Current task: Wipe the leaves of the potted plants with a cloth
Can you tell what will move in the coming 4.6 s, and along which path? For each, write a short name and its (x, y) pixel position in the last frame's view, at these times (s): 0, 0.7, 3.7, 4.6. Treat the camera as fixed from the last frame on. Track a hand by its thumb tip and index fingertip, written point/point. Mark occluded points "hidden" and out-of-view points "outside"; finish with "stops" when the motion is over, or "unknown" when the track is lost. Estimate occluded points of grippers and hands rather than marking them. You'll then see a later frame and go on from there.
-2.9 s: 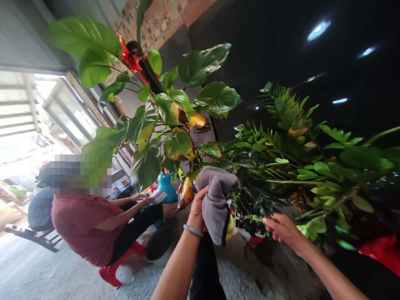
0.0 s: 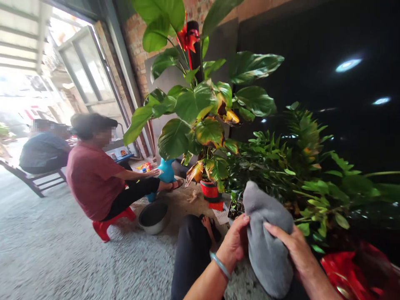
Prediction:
gray cloth: (267, 238) (249, 207) (234, 205) (238, 199)
left hand: (251, 219)/(253, 217) (234, 188)/(234, 183) unknown
right hand: (266, 221)/(265, 215) (248, 196)/(249, 189) (242, 207)/(241, 193) (236, 193)/(237, 182)

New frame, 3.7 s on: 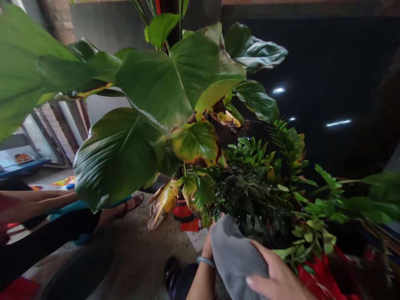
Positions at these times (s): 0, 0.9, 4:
gray cloth: (238, 260) (243, 249) (298, 278)
right hand: (253, 266)/(241, 231) (240, 240)/(233, 213) (304, 255)/(282, 244)

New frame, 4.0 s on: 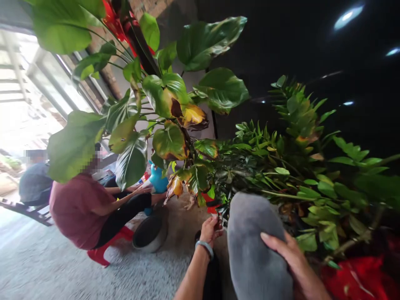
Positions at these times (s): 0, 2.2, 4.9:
gray cloth: (255, 248) (215, 241) (211, 197)
right hand: (260, 231)/(255, 223) (209, 217)/(211, 205) (220, 212)/(212, 191)

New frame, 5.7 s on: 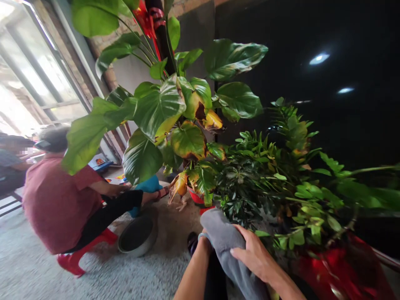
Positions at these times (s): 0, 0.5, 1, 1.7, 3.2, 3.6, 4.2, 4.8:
gray cloth: (230, 252) (244, 257) (252, 261) (251, 223) (224, 228) (225, 246) (225, 214) (234, 209)
right hand: (238, 250)/(227, 225) (246, 246)/(240, 232) (257, 231)/(252, 235) (252, 209)/(254, 201) (227, 228)/(223, 208) (226, 236)/(216, 218) (232, 214)/(225, 196) (241, 209)/(237, 192)

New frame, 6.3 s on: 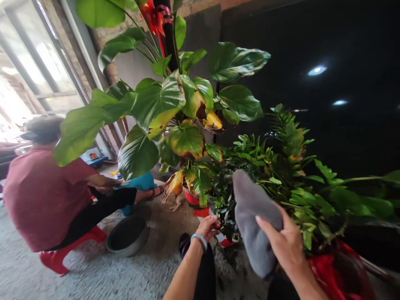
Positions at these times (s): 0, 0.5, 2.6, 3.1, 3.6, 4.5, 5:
gray cloth: (255, 221) (240, 252) (220, 241) (221, 242) (228, 234) (248, 227) (258, 207)
right hand: (259, 215)/(264, 203) (245, 234)/(244, 227) (229, 238)/(214, 216) (228, 235)/(216, 215) (233, 232)/(227, 214) (247, 216)/(250, 208) (257, 207)/(263, 201)

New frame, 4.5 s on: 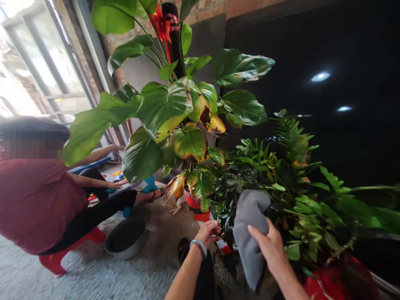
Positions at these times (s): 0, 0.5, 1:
gray cloth: (250, 233) (261, 213) (257, 216)
right hand: (250, 223)/(252, 214) (260, 213)/(265, 207) (260, 214)/(264, 207)

